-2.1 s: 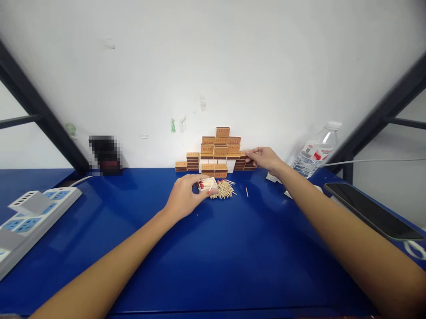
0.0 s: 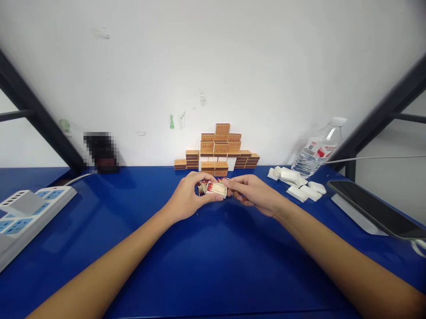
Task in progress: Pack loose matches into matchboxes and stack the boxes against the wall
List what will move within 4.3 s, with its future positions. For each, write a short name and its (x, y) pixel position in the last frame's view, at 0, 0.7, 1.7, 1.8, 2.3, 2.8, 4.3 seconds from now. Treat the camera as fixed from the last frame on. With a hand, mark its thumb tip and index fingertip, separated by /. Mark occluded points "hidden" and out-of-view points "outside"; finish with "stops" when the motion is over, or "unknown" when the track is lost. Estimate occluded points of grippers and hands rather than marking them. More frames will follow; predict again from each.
white matchbox inner tray: (216, 189) (218, 179) (269, 158) (271, 168) (259, 182) (264, 177) (274, 178)
orange matchbox with matches: (180, 161) (180, 161) (180, 161) (180, 161) (181, 163) (181, 163) (216, 181)
left hand: (222, 196)/(217, 184) (199, 183)/(196, 187) (184, 172)/(182, 177) (180, 169)/(179, 171) (178, 169)/(177, 160) (179, 170)/(178, 158) (220, 187)/(215, 173)
right hand: (221, 179)/(230, 195) (222, 175)/(226, 184) (275, 156)/(282, 163) (277, 164)/(285, 174) (260, 177)/(264, 176) (262, 173)/(267, 174) (229, 179)/(225, 173)

